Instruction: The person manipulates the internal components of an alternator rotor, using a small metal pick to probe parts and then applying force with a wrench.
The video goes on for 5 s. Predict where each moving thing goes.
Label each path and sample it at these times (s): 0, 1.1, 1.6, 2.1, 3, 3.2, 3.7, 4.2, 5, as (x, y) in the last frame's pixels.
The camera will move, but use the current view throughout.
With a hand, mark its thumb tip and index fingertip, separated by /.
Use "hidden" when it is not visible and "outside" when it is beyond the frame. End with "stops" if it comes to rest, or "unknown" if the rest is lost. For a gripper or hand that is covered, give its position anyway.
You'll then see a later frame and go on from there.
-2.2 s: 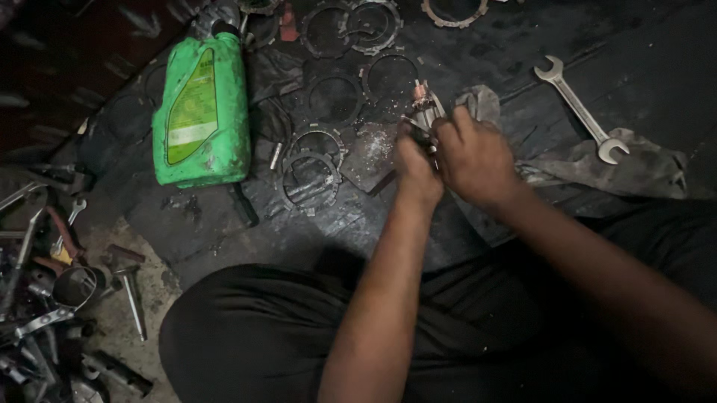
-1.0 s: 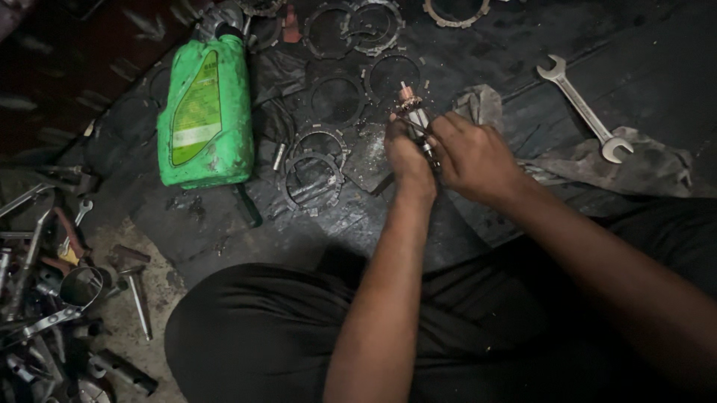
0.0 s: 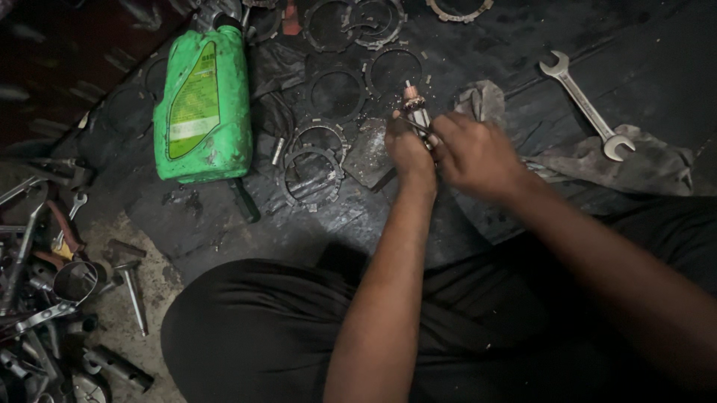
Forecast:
pointed metal scissors: (420, 129) (447, 127) (443, 128) (439, 129) (423, 131) (423, 137) hidden hidden (452, 114)
left hand: (399, 113)/(414, 113) (408, 105)/(417, 94) (413, 96)/(433, 92) (398, 107)/(415, 96) (400, 105)/(420, 98) (400, 108)/(417, 102) (403, 117)/(421, 96) (396, 105)/(410, 93) (399, 102)/(422, 94)
right hand: (437, 140)/(439, 131) (452, 113)/(461, 107) (455, 113)/(461, 112) (447, 136)/(447, 127) (433, 146)/(440, 128) (430, 144)/(440, 130) (429, 154)/(437, 86) (444, 121)/(462, 97) (454, 127)/(469, 127)

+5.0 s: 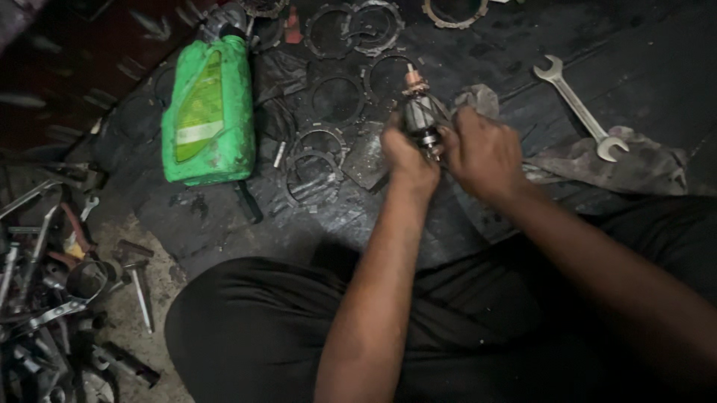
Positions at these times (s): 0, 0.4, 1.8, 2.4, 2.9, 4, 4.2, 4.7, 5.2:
motor armature with copper commutator: (421, 113) (425, 112) (407, 121) (410, 122) (413, 123) (420, 121) (422, 122) (426, 121) (433, 121)
pointed metal scissors: (446, 118) (457, 115) (449, 111) (453, 111) (463, 109) stops
left hand: (397, 107)/(419, 100) (380, 97)/(428, 101) (374, 100)/(403, 107) (384, 97)/(406, 114) (389, 99)/(412, 114) (395, 110)/(419, 105) (398, 110)/(424, 108) (400, 113)/(419, 102) (418, 111)/(427, 107)
right hand: (448, 130)/(462, 130) (469, 103)/(463, 114) (457, 119)/(457, 114) (458, 119)/(464, 114) (453, 116)/(470, 115) (468, 116)/(467, 106) (468, 118)/(467, 106) (468, 118)/(467, 109) (469, 122)/(468, 98)

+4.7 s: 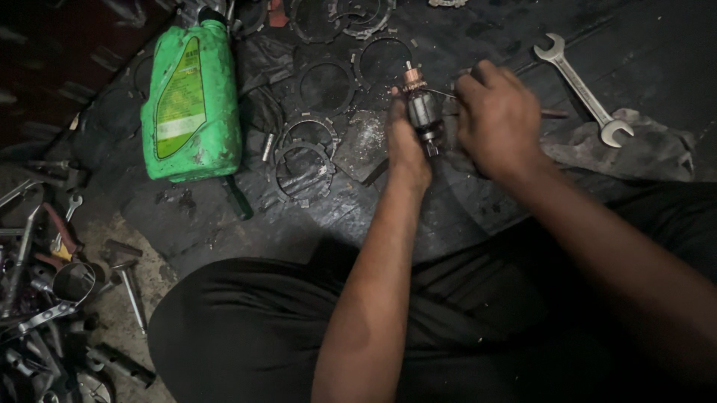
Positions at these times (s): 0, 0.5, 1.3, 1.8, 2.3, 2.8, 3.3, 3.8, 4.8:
motor armature with copper commutator: (422, 109) (429, 108) (428, 100) (433, 101) (418, 101) (422, 100) (416, 100) (431, 97) (429, 96)
pointed metal scissors: (457, 96) (459, 97) (455, 100) (476, 98) (505, 65) (469, 74) (460, 87) stops
left hand: (395, 100)/(415, 88) (413, 97)/(423, 93) (416, 85)/(425, 93) (405, 79)/(439, 98) (380, 88)/(432, 95) (426, 92)/(415, 90) (389, 99)/(403, 84) (440, 98)/(427, 87) (441, 98)/(419, 86)
right hand: (466, 105)/(465, 96) (468, 108)/(466, 83) (455, 104)/(458, 92) (474, 90)/(471, 86) (511, 38)/(497, 47) (472, 78)/(467, 86) (454, 97)/(449, 84) (462, 94)/(461, 86) (463, 95)/(464, 89)

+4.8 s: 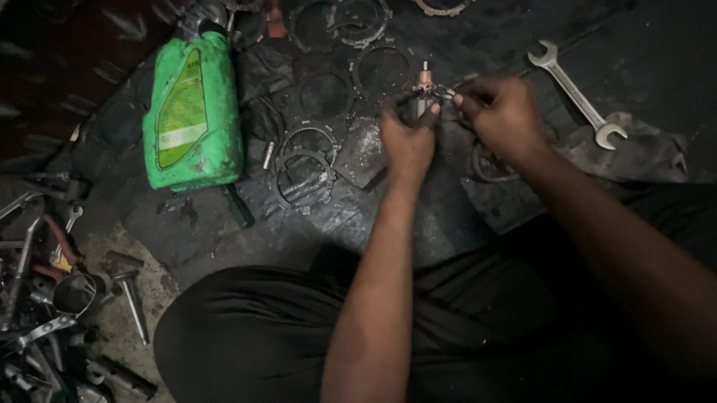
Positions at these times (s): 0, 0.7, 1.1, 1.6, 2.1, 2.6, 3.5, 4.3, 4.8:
motor armature with copper commutator: (425, 103) (429, 105) (435, 105) (427, 116) (424, 117) (421, 120) (427, 123) (441, 124) (434, 118)
pointed metal scissors: (454, 96) (454, 97) (460, 97) (442, 102) (443, 105) (443, 106) (450, 108) (491, 101) (463, 92)
left hand: (437, 105)/(414, 93) (443, 107)/(420, 96) (450, 109)/(425, 98) (415, 90)/(424, 92) (408, 98)/(420, 93) (403, 97)/(417, 91) (405, 103)/(422, 96) (416, 96)/(438, 105) (407, 93)/(434, 97)
right hand: (458, 101)/(459, 95) (455, 102)/(459, 95) (455, 100)/(459, 94) (439, 107)/(446, 102) (436, 110)/(446, 109) (439, 111)/(449, 104) (444, 114)/(450, 114) (507, 59)/(489, 77) (469, 78)/(463, 84)

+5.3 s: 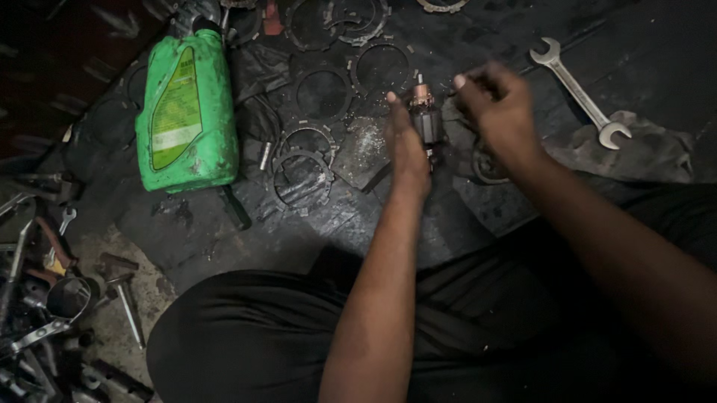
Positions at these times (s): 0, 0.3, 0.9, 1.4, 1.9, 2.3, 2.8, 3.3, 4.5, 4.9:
motor armature with copper commutator: (426, 121) (425, 119) (424, 116) (426, 118) (437, 116) (440, 123) (435, 127) (423, 130) (443, 125) (458, 127)
pointed metal scissors: (468, 90) (457, 95) (448, 102) (443, 107) (459, 102) (452, 110) (474, 143) (467, 147) (464, 124) (480, 131)
left hand: (388, 95)/(421, 100) (396, 93)/(415, 89) (396, 91)/(417, 86) (401, 91)/(428, 96) (449, 102)/(432, 90) (427, 93)/(443, 107) (413, 96)/(433, 99) (430, 102)/(423, 100) (464, 124)/(461, 125) (482, 135)/(474, 128)
right hand: (460, 84)/(462, 90) (450, 101)/(452, 96) (442, 105)/(444, 96) (441, 108)/(443, 103) (464, 98)/(468, 90) (453, 100)/(457, 98) (467, 81)/(473, 75) (443, 100)/(449, 94) (461, 102)/(455, 99) (473, 108)/(463, 100)

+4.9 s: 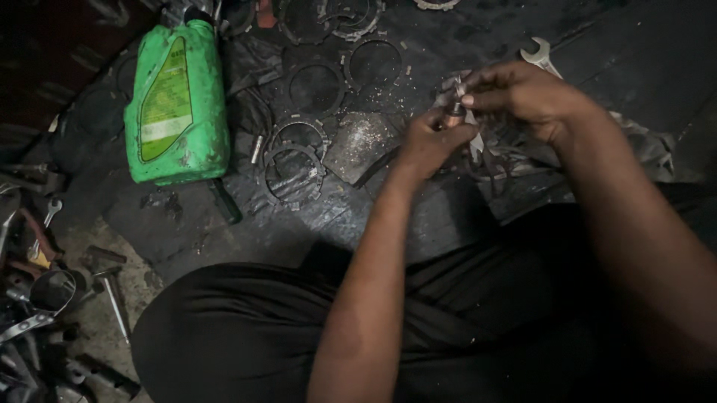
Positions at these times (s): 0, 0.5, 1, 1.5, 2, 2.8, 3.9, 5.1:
motor armature with copper commutator: (451, 121) (436, 110) (426, 108) (409, 99) (396, 107) (409, 114) (403, 112) (413, 109)
pointed metal scissors: (473, 125) (465, 104) (463, 109) (458, 105) (473, 81) (463, 113) (443, 121) (434, 119)
left hand: (475, 130)/(467, 123) (461, 114)/(457, 109) (453, 109)/(445, 100) (437, 98)/(433, 94) (418, 79)/(413, 102) (387, 100)/(405, 101) (384, 96)/(392, 89) (395, 64)/(406, 59)
right hand: (467, 102)/(457, 94) (461, 79)/(474, 68) (455, 84)/(457, 82) (460, 83)/(465, 90) (479, 69)/(501, 98) (460, 104)/(488, 120) (448, 110)/(459, 133) (451, 119)/(436, 127)

